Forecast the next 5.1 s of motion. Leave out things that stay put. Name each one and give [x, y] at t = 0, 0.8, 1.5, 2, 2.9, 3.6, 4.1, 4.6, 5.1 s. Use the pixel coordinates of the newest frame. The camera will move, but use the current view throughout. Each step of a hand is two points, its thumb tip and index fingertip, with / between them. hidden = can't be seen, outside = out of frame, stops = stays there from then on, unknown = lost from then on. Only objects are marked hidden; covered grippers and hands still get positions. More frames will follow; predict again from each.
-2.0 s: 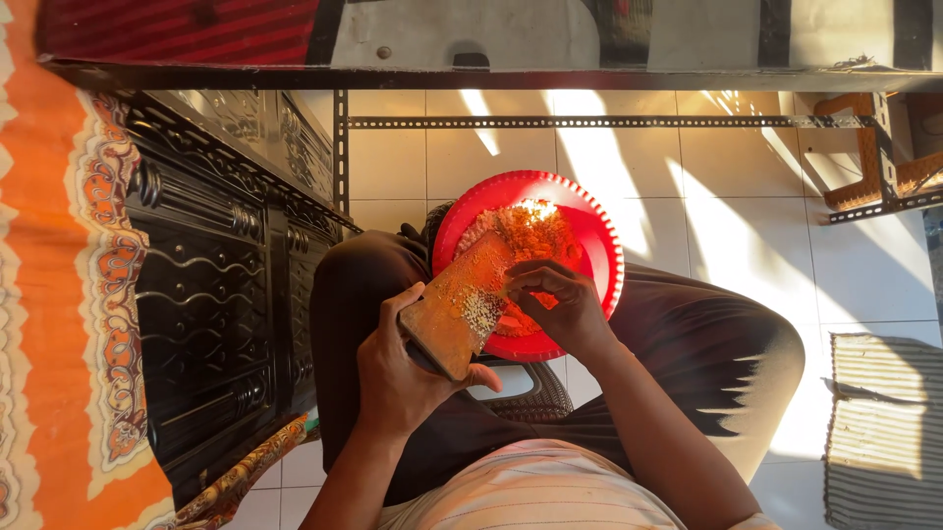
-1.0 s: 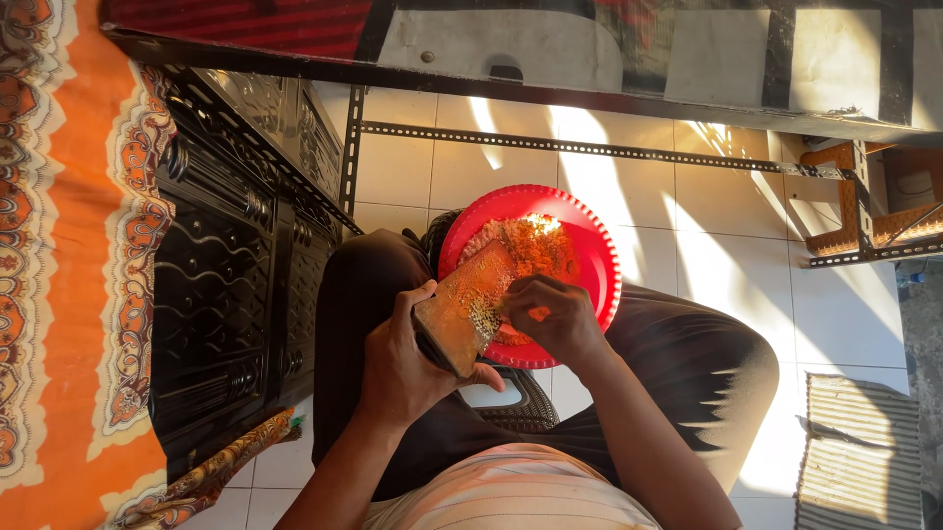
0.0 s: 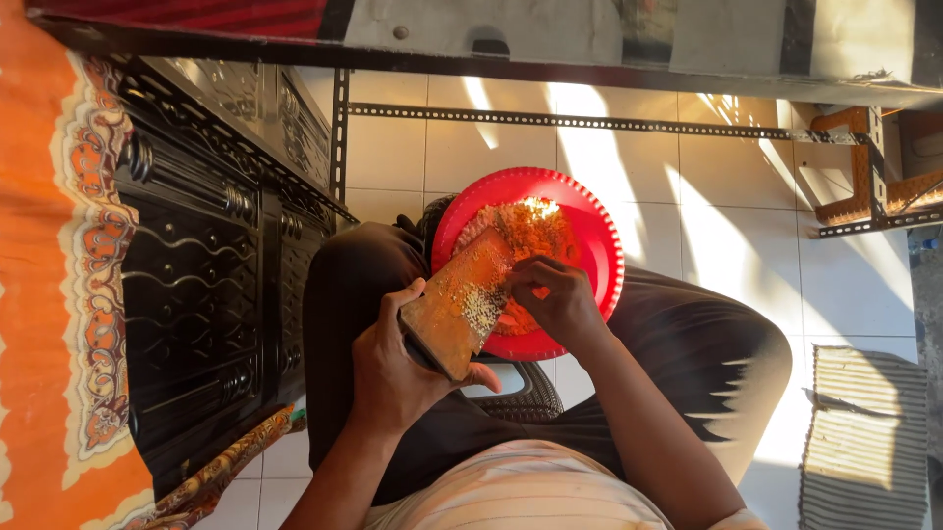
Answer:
right hand: [513, 290]/[511, 280] [516, 298]/[514, 286] [508, 300]/[507, 294] [496, 317]/[496, 309] [500, 317]/[502, 310] [491, 315]/[493, 307] [489, 301]/[488, 290] [516, 293]/[513, 288] [498, 323]/[499, 313]

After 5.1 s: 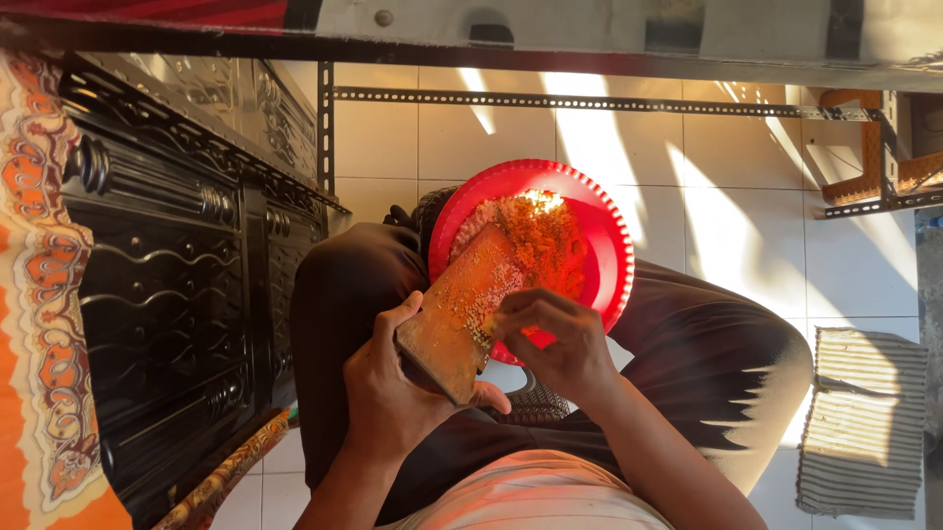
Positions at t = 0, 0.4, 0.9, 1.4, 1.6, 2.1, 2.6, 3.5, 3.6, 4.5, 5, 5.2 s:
left hand: [508, 400]/[419, 301] [511, 403]/[418, 301] [513, 405]/[423, 303] [514, 402]/[422, 305] [513, 399]/[421, 302] [513, 398]/[425, 304] [519, 403]/[431, 305] [519, 410]/[433, 303] [518, 411]/[431, 304] [523, 411]/[436, 305] stops
right hand: [501, 335]/[502, 325] [499, 337]/[501, 327] [513, 304]/[513, 300] [526, 273]/[526, 266] [533, 266]/[537, 244] [538, 275]/[532, 261] [529, 286]/[523, 277] [513, 311]/[512, 298] [514, 306]/[517, 292] [516, 315]/[508, 293] [517, 310]/[516, 297] [522, 303]/[522, 291]

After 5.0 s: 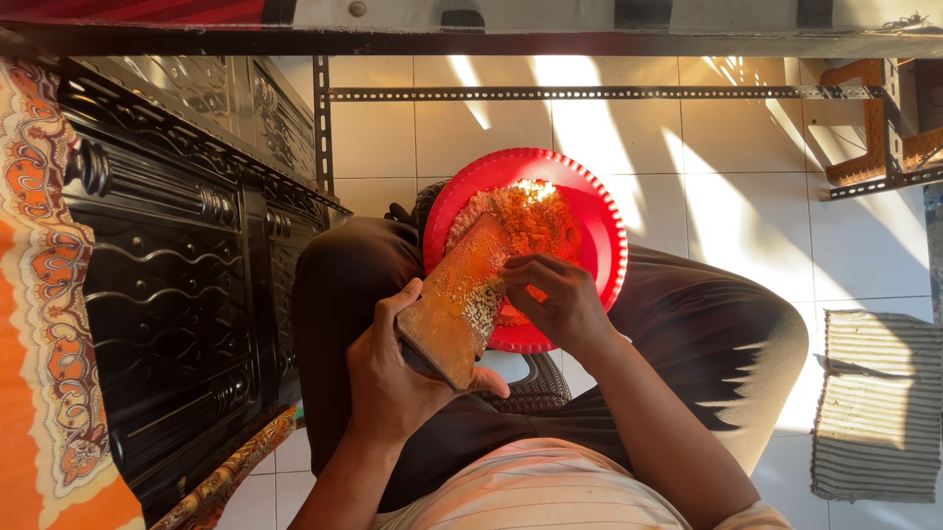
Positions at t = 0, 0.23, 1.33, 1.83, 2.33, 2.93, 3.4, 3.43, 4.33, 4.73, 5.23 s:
right hand: [505, 294]/[503, 282] [510, 288]/[509, 276] [515, 286]/[518, 269] [508, 301]/[509, 281] [504, 303]/[504, 295] [509, 293]/[509, 285] [511, 288]/[509, 281] [508, 293]/[506, 286] [519, 271]/[516, 265] [530, 261]/[526, 256] [527, 273]/[517, 260]

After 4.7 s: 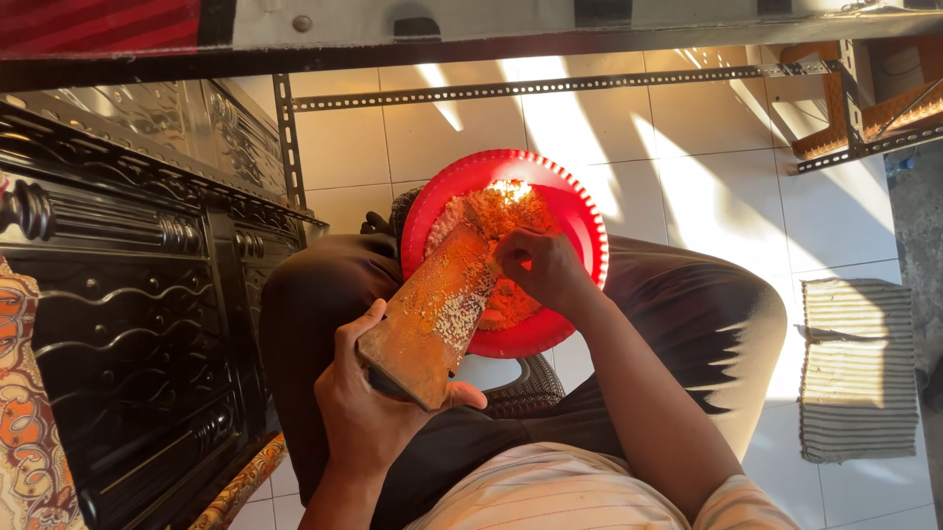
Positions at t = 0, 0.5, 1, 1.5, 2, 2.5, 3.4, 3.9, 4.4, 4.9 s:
right hand: [506, 262]/[502, 258] [504, 275]/[493, 263] [482, 303]/[469, 289] [472, 311]/[465, 303] [469, 317]/[462, 306] [471, 289]/[470, 281] [461, 322]/[457, 315] [481, 286]/[478, 277] [488, 304]/[485, 297] [496, 274]/[490, 269]

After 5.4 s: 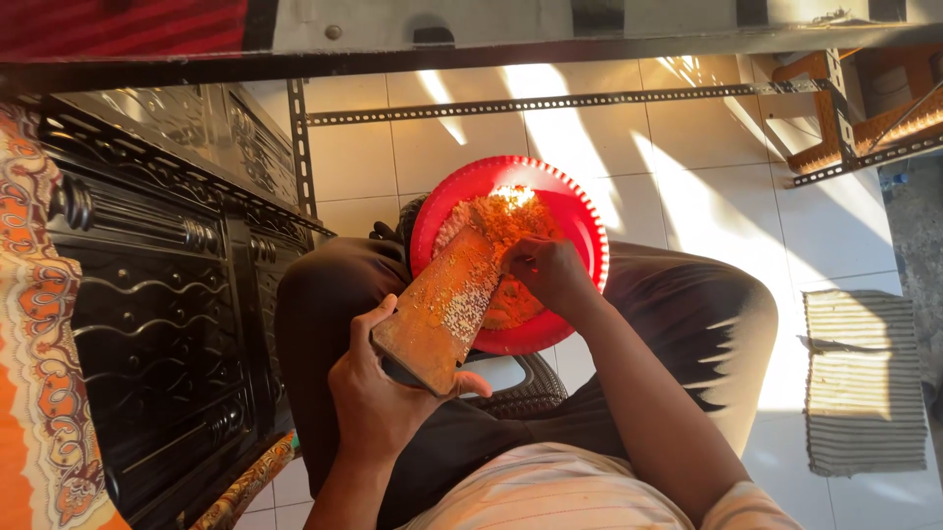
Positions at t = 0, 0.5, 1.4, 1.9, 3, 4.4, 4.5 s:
rectangular wooden grater: [439, 309] [446, 312] [459, 314] [451, 314] [442, 312] stops
left hand: [489, 383]/[393, 303] [489, 385]/[397, 303] [510, 388]/[413, 304] [507, 392]/[408, 308] [496, 386]/[398, 304] stops
right hand: [511, 266]/[507, 261] [509, 261]/[502, 242] [500, 297]/[504, 287] [493, 305]/[502, 300] [495, 284]/[505, 279] [498, 305]/[492, 295] [500, 289]/[497, 277]

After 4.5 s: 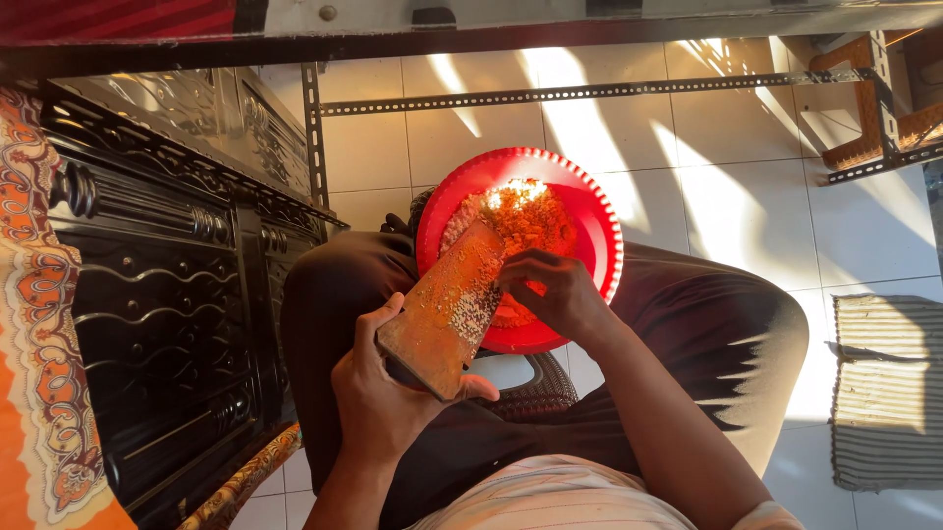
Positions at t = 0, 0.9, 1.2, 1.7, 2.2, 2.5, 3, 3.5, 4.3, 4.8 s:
right hand: [506, 288]/[503, 276] [511, 281]/[507, 276] [508, 287]/[503, 285] [491, 317]/[491, 309] [494, 304]/[492, 298] [495, 302]/[491, 295] [491, 323]/[492, 315] [506, 296]/[500, 290] [500, 304]/[497, 299] [494, 316]/[492, 309]

